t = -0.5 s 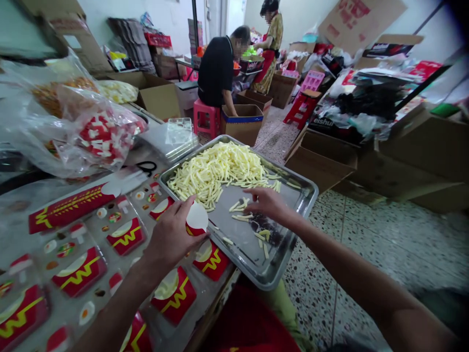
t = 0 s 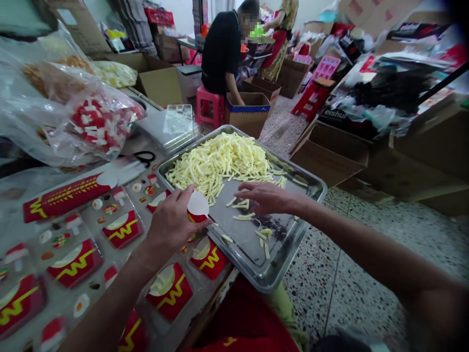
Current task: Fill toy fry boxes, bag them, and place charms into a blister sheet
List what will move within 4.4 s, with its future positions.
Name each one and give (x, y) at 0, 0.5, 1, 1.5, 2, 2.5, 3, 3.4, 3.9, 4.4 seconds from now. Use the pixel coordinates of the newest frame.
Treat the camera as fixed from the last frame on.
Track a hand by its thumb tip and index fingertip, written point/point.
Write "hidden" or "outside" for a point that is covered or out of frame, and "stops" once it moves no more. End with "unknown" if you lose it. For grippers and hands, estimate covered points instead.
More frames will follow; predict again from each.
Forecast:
red toy fry box: (197, 207) (201, 211) (198, 214) (197, 218) (204, 217) (219, 226) (236, 214) (242, 221) (239, 209) (245, 212)
small bunch of yellow toy fries: (240, 203) (240, 203) (240, 203) (240, 203) (231, 210) (245, 219) (241, 209) (250, 212) (242, 204) (248, 205)
left hand: (210, 217)/(196, 185) (214, 224)/(201, 190) (210, 228)/(197, 193) (210, 231)/(196, 196) (217, 229)/(203, 194) (227, 241)/(216, 203) (234, 221)/(235, 201) (249, 233)/(256, 209) (244, 227)/(241, 192) (251, 220)/(253, 197)
right hand: (253, 208)/(233, 198) (244, 209)/(238, 209) (249, 200)/(247, 203) (255, 207)/(251, 209) (238, 207)/(237, 210) (252, 215)/(250, 215) (244, 210)/(243, 209) (249, 218)/(250, 219) (269, 195)/(267, 196) (248, 205)/(244, 204)

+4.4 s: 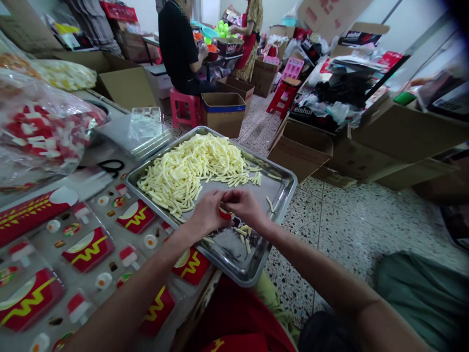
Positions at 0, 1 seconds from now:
right hand: (225, 205)/(221, 205) (241, 201)/(241, 202)

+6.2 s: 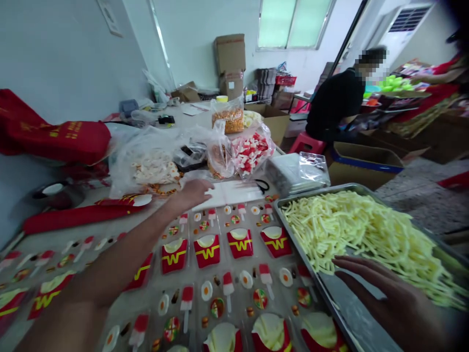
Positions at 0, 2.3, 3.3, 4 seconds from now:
stack of clear plastic bags: (224, 193) (198, 240) (239, 330) (230, 333)
left hand: (209, 196)/(211, 190) (203, 238)/(198, 215) (275, 322)/(264, 295) unknown
right hand: (345, 276)/(335, 265) (354, 317)/(328, 281) (336, 328)/(324, 302) unknown

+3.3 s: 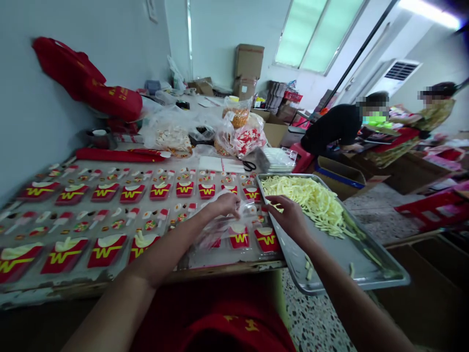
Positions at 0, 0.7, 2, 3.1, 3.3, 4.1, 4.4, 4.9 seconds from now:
clear plastic bag: hidden (114, 236) outside outside outside outside outside outside
blister pack with fry box and charms: (147, 237) (147, 237) (147, 237) (119, 246) (107, 243) (125, 242) (118, 242) (127, 246)
left hand: (239, 220)/(236, 210) (137, 233)/(135, 233) (15, 327)/(6, 331) (34, 340)/(21, 344) (39, 337)/(31, 335) (57, 325)/(52, 316) (46, 302)/(25, 300) (59, 281)/(51, 275)
right hand: (265, 204)/(264, 199) (180, 204)/(175, 198) (118, 252)/(64, 261) (106, 257)/(51, 256) (88, 261)/(35, 250) (107, 258)/(62, 245) (97, 262)/(54, 242) (110, 260)/(74, 239)

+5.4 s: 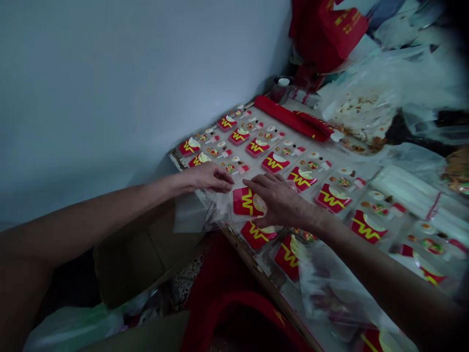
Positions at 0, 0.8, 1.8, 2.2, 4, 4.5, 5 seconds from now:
stack of clear plastic bags: (348, 286) (348, 286) (348, 286) (348, 286) (352, 282) (346, 275) (346, 275)
clear plastic bag: (203, 208) (237, 179) (258, 187) (253, 190) hidden hidden hidden
blister pack with fry box and charms: (256, 202) (274, 199) (274, 195) (253, 189) hidden hidden hidden
clear plastic bag: hidden hidden hidden hidden hidden (343, 231) (212, 225)
left hand: (234, 191)/(234, 186) (258, 195)/(257, 189) (272, 196)/(274, 195) (285, 218)/(291, 218) (369, 275)/(352, 242) (396, 225)/(378, 230) (220, 220)/(218, 224)
right hand: (255, 220)/(244, 183) (274, 221)/(288, 198) (309, 210)/(300, 203) (286, 211)/(285, 216) outside outside (225, 193)/(219, 183)

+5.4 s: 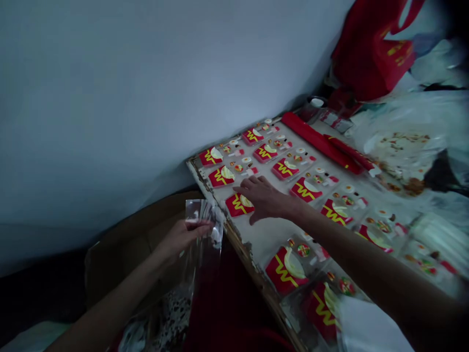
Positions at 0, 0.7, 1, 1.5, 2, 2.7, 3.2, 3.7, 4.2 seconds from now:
clear plastic bag: (203, 240) (208, 231) (212, 234) (201, 245) (202, 255) (212, 256) (225, 268) (236, 258) (253, 237)
blister pack with fry box and charms: (249, 200) (265, 193) (266, 204) (263, 213) (262, 216) (287, 243) (301, 256) (312, 240) (300, 247)
left hand: (212, 227)/(213, 228) (217, 230)/(206, 232) (220, 236)/(209, 236) (224, 242)/(215, 232) (232, 237)/(227, 221) (253, 236)/(248, 223) (272, 240)/(267, 227) (274, 237)/(276, 221) (288, 227)/(282, 221)
right hand: (250, 222)/(235, 191) (259, 211)/(258, 175) (261, 217)/(257, 182) (256, 228)/(258, 191) (257, 231)/(256, 195) (281, 264)/(275, 221) (299, 280)/(292, 232) (302, 258)/(318, 217) (294, 266)/(299, 223)

